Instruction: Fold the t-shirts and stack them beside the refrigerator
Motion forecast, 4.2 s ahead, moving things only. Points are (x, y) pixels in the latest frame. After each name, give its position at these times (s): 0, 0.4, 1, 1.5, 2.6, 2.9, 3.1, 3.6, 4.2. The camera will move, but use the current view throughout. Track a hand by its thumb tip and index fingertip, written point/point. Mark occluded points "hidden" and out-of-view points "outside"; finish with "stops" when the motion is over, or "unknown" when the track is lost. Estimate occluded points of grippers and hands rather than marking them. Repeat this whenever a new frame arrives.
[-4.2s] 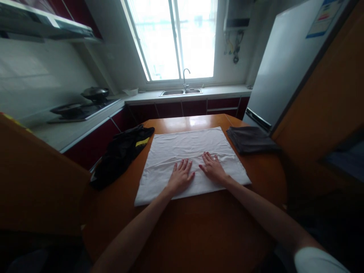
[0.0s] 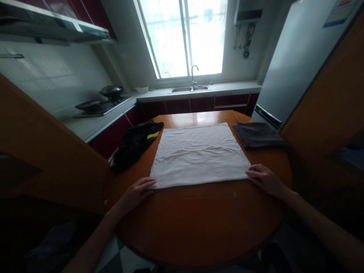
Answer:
white t-shirt: (198, 151) (197, 152) (198, 152) (198, 154) (202, 256) (199, 183) (198, 168) (195, 161) (198, 162)
left hand: (152, 191)/(156, 184) (148, 190)/(155, 182) (146, 188)/(153, 185) (146, 189)/(152, 188) (110, 216)/(118, 218) (131, 168)/(134, 166) (148, 156)/(149, 154) (158, 151)/(156, 150) (160, 150)/(159, 150)
right hand: (250, 178)/(246, 175) (252, 176)/(247, 177) (255, 176)/(248, 175) (255, 177)/(250, 177) (309, 203)/(301, 201) (271, 153)/(268, 152) (247, 143)/(247, 145) (238, 144)/(238, 145) (237, 144)/(237, 145)

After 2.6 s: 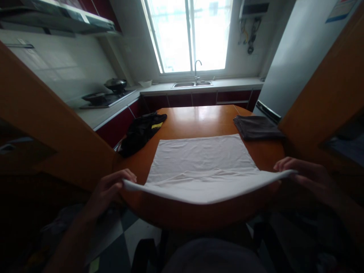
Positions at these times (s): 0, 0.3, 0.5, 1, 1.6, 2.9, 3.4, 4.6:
white t-shirt: (202, 173) (202, 151) (201, 149) stops
left hand: (125, 181)/(130, 185) (139, 147)/(141, 147) (154, 140)/(154, 140) (162, 137)/(160, 137) (164, 137)/(162, 138) (202, 146)/(201, 140) (190, 141)/(188, 136) (183, 143)/(181, 138)
right hand: (292, 173)/(285, 174) (265, 137)/(262, 137) (245, 131)/(244, 133) (237, 134)/(237, 135) (236, 135)/(236, 136) (213, 141)/(215, 134) (219, 141)/(221, 135) (223, 139)/(224, 134)

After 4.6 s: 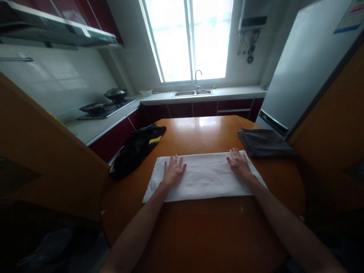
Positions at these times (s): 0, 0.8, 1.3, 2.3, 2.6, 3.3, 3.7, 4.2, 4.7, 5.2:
white t-shirt: (205, 174) (205, 174) (205, 174) (205, 174) (205, 174) (205, 177) (204, 177) (204, 178) (210, 180) (216, 180)
left hand: (184, 164)/(182, 156) (205, 182)/(206, 170) (202, 179)/(201, 168) (152, 179)/(149, 182) (153, 179)/(149, 183) (153, 179)/(151, 181) (153, 179)/(154, 173) (154, 178)/(155, 172) (167, 171)/(166, 163) (199, 177)/(206, 166)
right hand: (229, 158)/(230, 151) (219, 179)/(220, 167) (240, 177)/(241, 166) (240, 177)/(241, 167) (240, 177)/(241, 168) (240, 177)/(240, 168) (240, 177)/(241, 167) (241, 176)/(241, 167) (210, 166)/(206, 164) (205, 160)/(202, 165)

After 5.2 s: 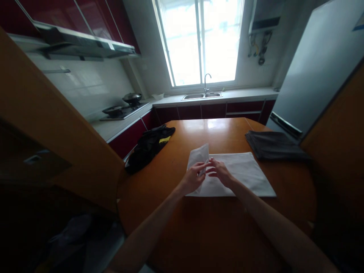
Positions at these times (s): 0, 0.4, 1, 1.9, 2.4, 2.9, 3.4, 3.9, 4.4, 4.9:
white t-shirt: (219, 176) (220, 174) (234, 170) (239, 171) (239, 171) (235, 172) stops
left hand: (204, 175)/(211, 164) (207, 178)/(213, 174) (210, 179)/(215, 173) (219, 193)/(225, 183) (220, 195)/(227, 185) (220, 195)/(227, 186) (227, 160)/(228, 153) (229, 162)/(228, 153) (230, 162)/(230, 153) (237, 176)/(238, 167)
right hand: (210, 158)/(207, 163) (208, 166)/(206, 165) (245, 156)/(244, 155) (255, 162)/(255, 160) (254, 164)/(256, 162) (241, 155)/(242, 149) (237, 158)/(241, 152) (233, 158)/(235, 151) (244, 155)/(246, 148) (245, 160)/(246, 152)

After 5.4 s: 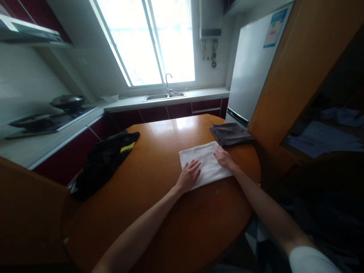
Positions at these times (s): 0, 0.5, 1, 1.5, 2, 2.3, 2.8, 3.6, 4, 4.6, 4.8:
white t-shirt: (205, 164) (205, 163) (203, 160) (241, 127) (244, 118) (234, 124) (231, 131) stops
left hand: (199, 169)/(201, 163) (186, 162)/(189, 158) (184, 163)/(185, 158) (226, 144)/(216, 139) (230, 129)/(223, 122) (223, 131)/(216, 125) (220, 133)/(216, 125) (217, 133)/(215, 126) (223, 129)/(221, 126) (229, 135)/(228, 130) (218, 137)/(218, 131)
right hand: (216, 153)/(216, 148) (220, 156)/(223, 154) (211, 142)/(211, 140) (237, 98)/(235, 106) (254, 99)/(251, 97) (242, 110)/(237, 106) (240, 122)/(237, 119) (231, 124)/(233, 121) (231, 125)/(233, 122) (237, 128)/(238, 126) (231, 126)/(229, 123)

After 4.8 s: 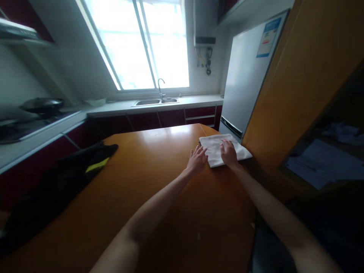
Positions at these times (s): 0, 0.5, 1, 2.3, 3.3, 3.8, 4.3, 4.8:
black Nike garment: (54, 184) (54, 184) (54, 184) (124, 182) (150, 173) (147, 175) (169, 191) (167, 190)
left hand: (207, 156)/(208, 149) (151, 190)/(152, 180) (146, 198)/(147, 187) (140, 203)/(146, 199) (126, 194)/(132, 188) (119, 192)/(124, 185) (113, 196)/(119, 188) (118, 205)/(116, 207)
right hand: (222, 145)/(221, 139) (172, 177)/(170, 173) (168, 187)/(169, 180) (165, 184)/(164, 176) (174, 176)/(176, 171) (164, 190)/(161, 191) (163, 215)/(170, 220) (168, 197)/(182, 189)

